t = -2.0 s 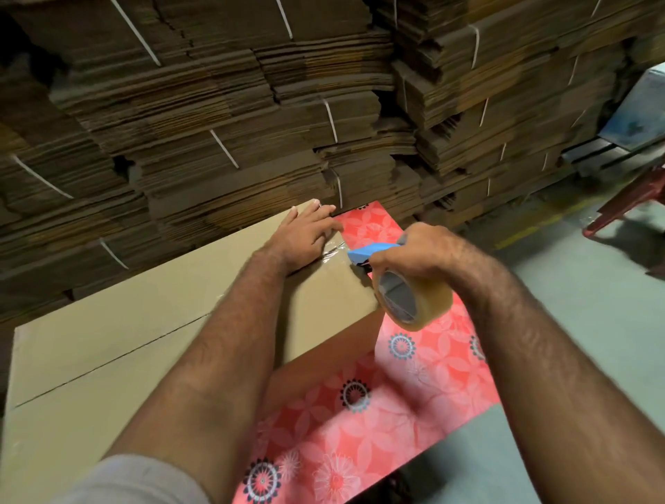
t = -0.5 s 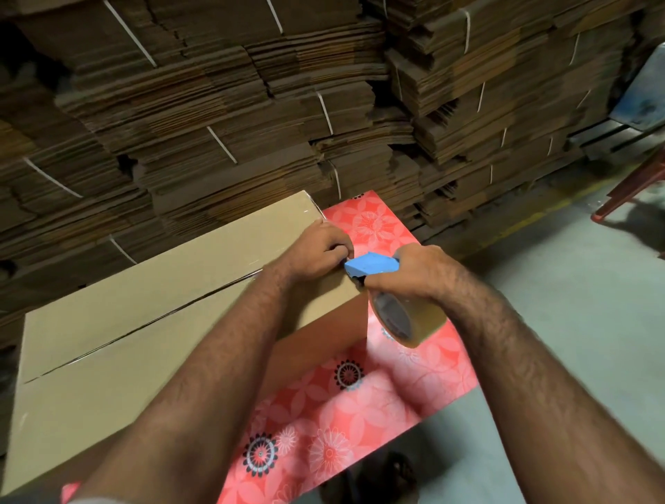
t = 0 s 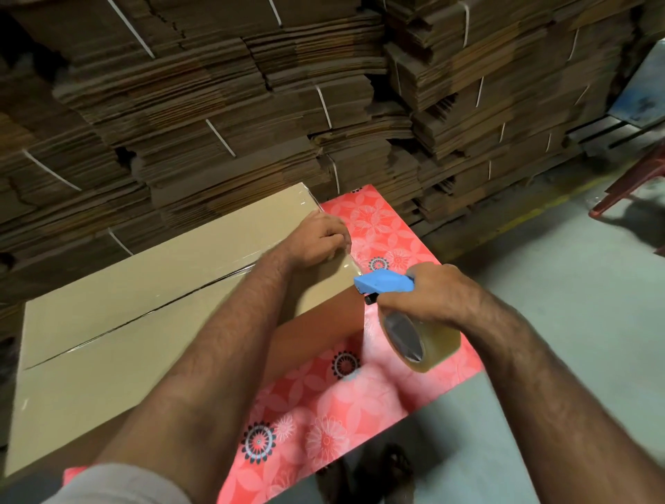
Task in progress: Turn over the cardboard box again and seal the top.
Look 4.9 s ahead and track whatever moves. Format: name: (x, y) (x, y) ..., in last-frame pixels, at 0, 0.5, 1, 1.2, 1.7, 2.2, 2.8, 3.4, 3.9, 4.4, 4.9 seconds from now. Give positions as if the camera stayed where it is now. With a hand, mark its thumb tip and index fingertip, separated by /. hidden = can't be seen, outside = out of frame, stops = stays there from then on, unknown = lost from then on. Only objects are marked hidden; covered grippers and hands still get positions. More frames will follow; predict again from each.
long cardboard box: (187, 317) (187, 317) (187, 317) (187, 317) (187, 317) (187, 317) (187, 317) (190, 319) (212, 277) (255, 272) (253, 273)
blue tape dispenser with tape roll: (408, 320) (408, 324) (419, 343) (410, 340) (403, 347) (407, 367) (421, 303) (417, 323) stops
left hand: (343, 239)/(347, 250) (358, 266)/(362, 271) (367, 271)/(367, 273) (362, 281)/(368, 278) (365, 277)/(365, 275) (364, 283)/(363, 276) (362, 274)/(355, 273) (354, 271)/(330, 255) (316, 334)/(316, 299) (216, 409)/(218, 376) (216, 393)/(217, 388)
right hand: (375, 295)/(402, 292) (370, 301)/(400, 291) (382, 322)/(410, 312) (377, 320)/(404, 307) (374, 337)/(407, 319) (379, 361)/(404, 347) (405, 314)/(417, 282) (364, 232)/(349, 226) (340, 269)/(307, 262) (292, 371)/(286, 354) (313, 351)/(293, 346)

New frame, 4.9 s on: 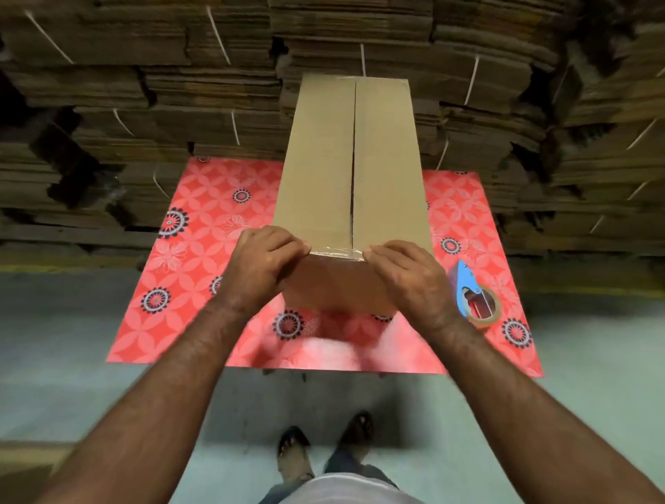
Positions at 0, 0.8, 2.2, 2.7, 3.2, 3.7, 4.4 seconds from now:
left hand: (300, 253)/(302, 250) (293, 260)/(303, 250) (310, 306)/(330, 249) (313, 291)/(311, 242) (278, 256)/(268, 245) (309, 278)/(263, 238) (260, 274)/(261, 238)
right hand: (386, 265)/(372, 252) (394, 290)/(397, 261) (385, 300)/(378, 250) (384, 310)/(379, 250) (334, 272)/(325, 259) (333, 282)/(321, 257) (343, 279)/(323, 252)

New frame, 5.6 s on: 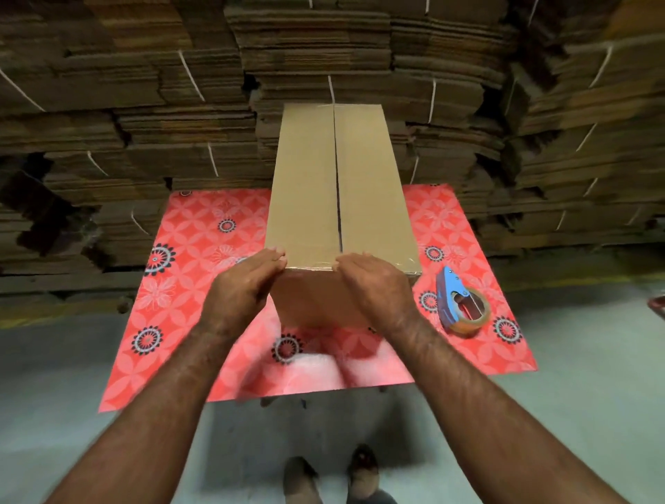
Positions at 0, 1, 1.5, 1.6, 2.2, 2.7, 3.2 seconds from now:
left hand: (275, 270)/(282, 259) (300, 275)/(301, 253) (306, 275)/(310, 251) (297, 273)/(305, 252) (303, 282)/(319, 252) (255, 289)/(285, 250) (276, 307)/(310, 261)
right hand: (346, 280)/(344, 271) (413, 295)/(401, 253) (364, 276)/(366, 255) (381, 275)/(381, 253) (355, 276)/(354, 255) (439, 290)/(419, 244) (396, 317)/(390, 263)

